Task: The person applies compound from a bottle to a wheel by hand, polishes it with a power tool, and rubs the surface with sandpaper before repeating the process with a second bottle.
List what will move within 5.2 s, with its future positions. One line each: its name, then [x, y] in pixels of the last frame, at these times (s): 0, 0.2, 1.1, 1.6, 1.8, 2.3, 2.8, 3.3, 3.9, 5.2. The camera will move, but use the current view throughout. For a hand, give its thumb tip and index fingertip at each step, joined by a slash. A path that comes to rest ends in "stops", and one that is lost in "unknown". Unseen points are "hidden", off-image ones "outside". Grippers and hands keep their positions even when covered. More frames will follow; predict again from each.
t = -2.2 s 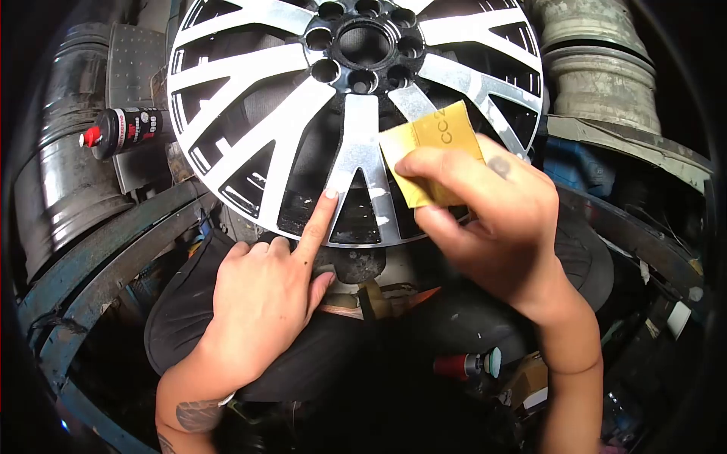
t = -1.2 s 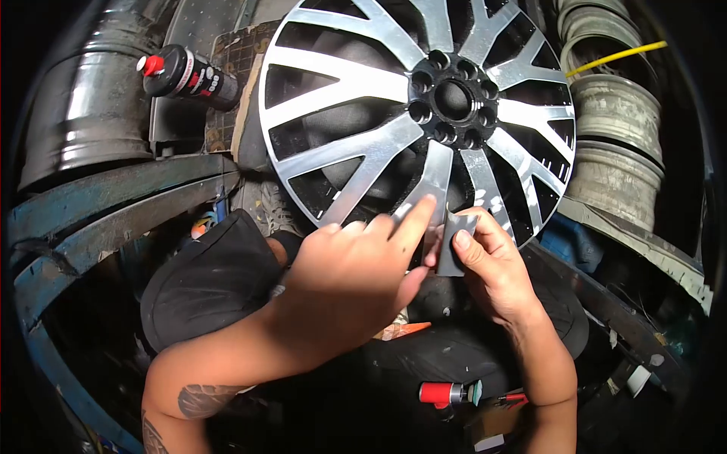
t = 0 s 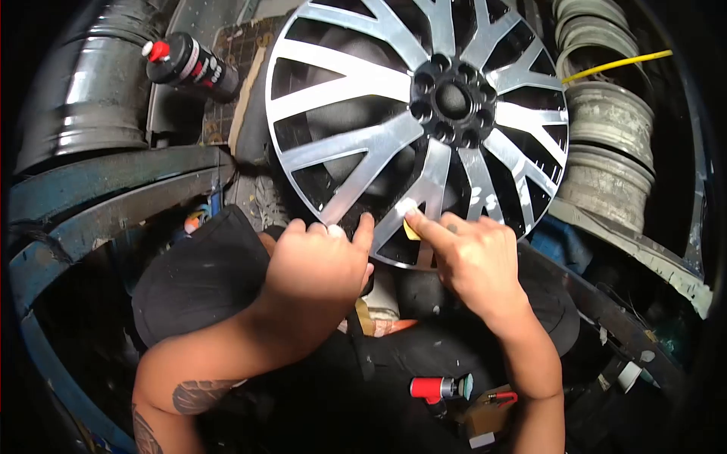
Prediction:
yellow and gray sandpaper: [412, 228] [407, 226] [471, 213] [443, 217] [414, 211] [406, 222] [415, 222] [431, 237] [446, 240] [412, 211]
left hand: [365, 271]/[365, 224] [361, 269]/[359, 222] [401, 201]/[365, 199] [400, 229]/[372, 213] [381, 252]/[366, 226] [382, 253]/[363, 233] [384, 251]/[364, 231] [393, 266]/[368, 233] [327, 112]/[325, 105] [380, 258]/[374, 212]
right hand: [438, 248]/[416, 215] [434, 247]/[410, 211] [464, 220]/[461, 217] [439, 240]/[449, 223] [428, 242]/[414, 208] [436, 251]/[417, 217] [443, 245]/[428, 218] [452, 259]/[433, 228] [426, 262]/[449, 244] [428, 241]/[410, 215]

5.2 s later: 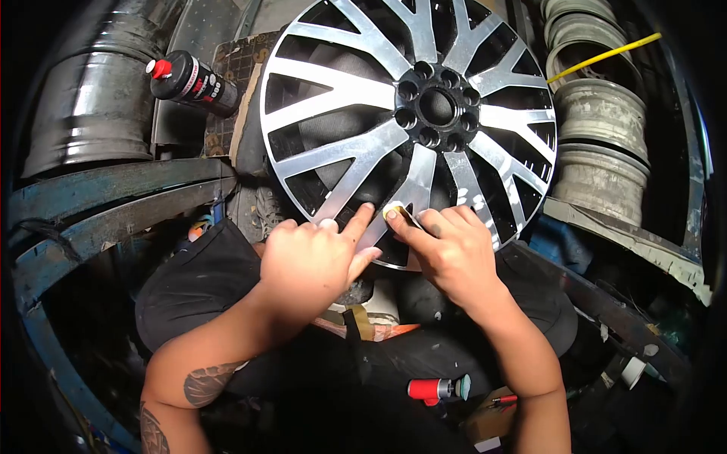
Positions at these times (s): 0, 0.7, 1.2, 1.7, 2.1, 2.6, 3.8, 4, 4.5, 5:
yellow and gray sandpaper: [399, 213] [472, 174] [407, 226] [100, 260] hidden hidden hidden hidden hidden hidden
black compound bottle with red cap: [195, 84] [195, 84] [195, 84] [195, 84] [195, 84] [199, 86] [258, 55] [257, 84] [282, 117] [229, 75]
left hand: [370, 258]/[363, 216] [384, 282]/[384, 215] [403, 214]/[402, 170] [100, 282]/[95, 223] [168, 285]/[171, 286] [174, 35]/[148, 17] [431, 151]/[392, 37] [151, 103]/[348, 32] [169, 100]/[298, 59] [121, 86]/[256, 22]
right hand: [415, 241]/[396, 217] [457, 195]/[455, 168] [426, 257]/[433, 232] [407, 261]/[406, 216] [410, 266]/[409, 211] [395, 271]/[395, 212] [453, 210]/[531, 114] [443, 223]/[467, 138] [409, 244]/[414, 168] [447, 238]/[380, 195]

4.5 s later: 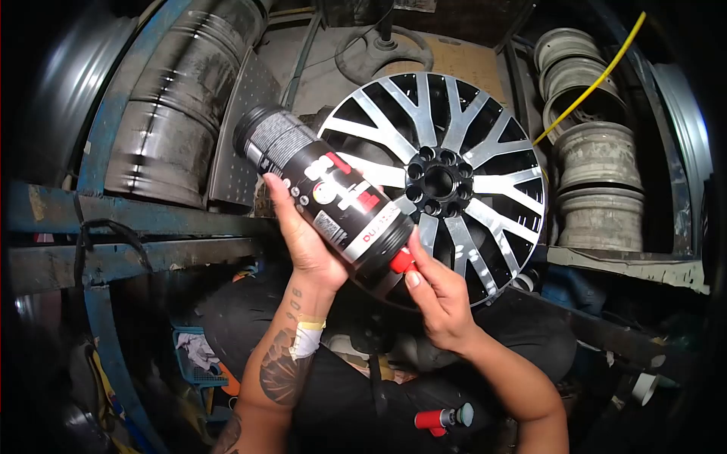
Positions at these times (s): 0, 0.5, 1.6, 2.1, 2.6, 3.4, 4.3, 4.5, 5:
black compound bottle with red cap: [324, 193] [291, 161] [311, 170] [304, 175] [298, 180] [298, 190] [256, 188] [250, 181] [235, 184]
left hand: [258, 178]/[336, 160] [240, 167]/[311, 136] [268, 162]/[311, 144] [263, 166]/[311, 152] [245, 169]/[303, 150] [255, 163]/[293, 156] [254, 171]/[248, 163] [243, 156]/[229, 156] [331, 193]/[322, 196]
right hand: [406, 278]/[408, 229] [429, 272]/[390, 249] [401, 304]/[403, 258] [413, 276]/[428, 230] [440, 296]/[387, 266] [406, 302]/[409, 263] [424, 295]/[433, 246] [430, 297]/[441, 250] [448, 263]/[455, 219]

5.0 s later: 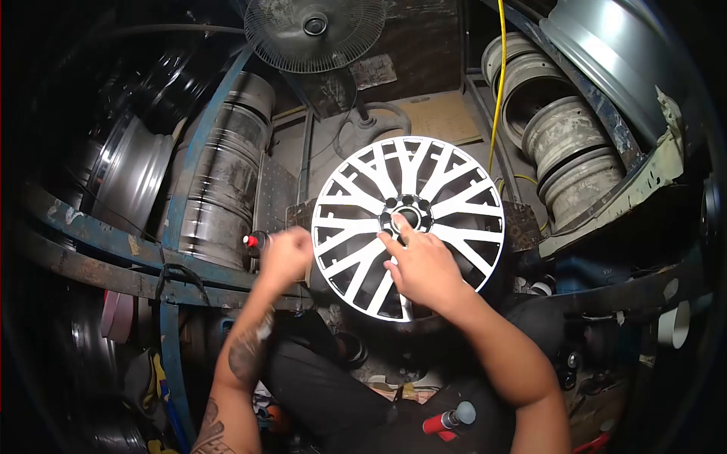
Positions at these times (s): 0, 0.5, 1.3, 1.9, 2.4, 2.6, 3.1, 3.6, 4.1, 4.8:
red air polisher with green pad: [448, 420] [448, 423] [354, 284] [419, 260] [396, 269] [393, 271] [393, 270] [389, 279] [384, 287] [384, 293]
left hand: [314, 239]/[311, 244] [445, 436]/[435, 425] [369, 292]/[368, 292] [396, 291]/[412, 280] [413, 276]/[429, 278] [411, 279]/[425, 281] [402, 276]/[417, 280] [395, 278]/[412, 282] [394, 288]/[409, 281] [395, 294]/[410, 294]
right hand: [391, 266]/[386, 235] [382, 265]/[377, 236] [379, 277]/[358, 258] [415, 290]/[422, 283] [392, 288]/[402, 295] [385, 290]/[398, 295] [384, 290]/[398, 296] [382, 298]/[392, 295] [377, 304]/[389, 300] [376, 310]/[389, 306]

